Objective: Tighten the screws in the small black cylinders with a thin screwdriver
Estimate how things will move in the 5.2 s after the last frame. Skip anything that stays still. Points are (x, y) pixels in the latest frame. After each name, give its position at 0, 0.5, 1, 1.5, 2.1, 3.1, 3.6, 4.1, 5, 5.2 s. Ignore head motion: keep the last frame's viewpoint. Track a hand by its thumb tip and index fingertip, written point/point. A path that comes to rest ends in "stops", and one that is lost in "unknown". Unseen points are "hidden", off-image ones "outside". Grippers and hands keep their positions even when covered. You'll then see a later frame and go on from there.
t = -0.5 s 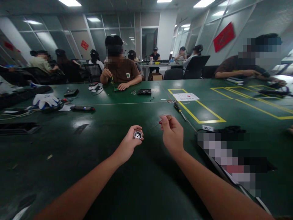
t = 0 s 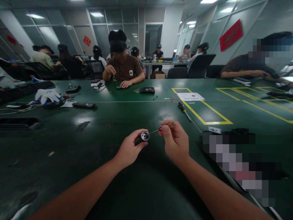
thin red-handled screwdriver: (161, 129) (159, 132) (157, 132) (155, 132) (155, 128) (155, 128) (152, 131) (153, 130) stops
small black cylinder with silver rim: (143, 137) (144, 137) (144, 136) (142, 136) (139, 136) (138, 134) (137, 135) (137, 135) (137, 133) (137, 132)
left hand: (147, 143)/(148, 131) (147, 143)/(148, 130) (146, 142)/(148, 129) (145, 141)/(147, 130) (141, 140)/(144, 131) (140, 137)/(142, 127) (139, 137)/(142, 130) (139, 138)/(142, 131) (139, 137)/(141, 128) (139, 136)/(140, 127)
right hand: (163, 126)/(161, 124) (162, 130)/(160, 129) (160, 131)/(158, 130) (157, 130)/(154, 128) (159, 124)/(156, 125) (160, 126)/(157, 125) (152, 130)/(150, 130) (155, 128)/(155, 127) (159, 123)/(156, 124) (157, 126)/(155, 125)

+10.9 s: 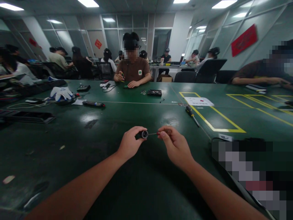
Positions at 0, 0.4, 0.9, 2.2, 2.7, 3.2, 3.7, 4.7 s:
small black cylinder with silver rim: (143, 134) (142, 135) (141, 133) (141, 134) (141, 134) (141, 135) (141, 134) (131, 128)
left hand: (145, 137)/(147, 130) (144, 137)/(147, 131) (143, 136)/(146, 130) (143, 137)/(146, 131) (143, 138)/(145, 131) (143, 138)/(146, 131) (142, 138)/(145, 131) (136, 128)/(136, 125)

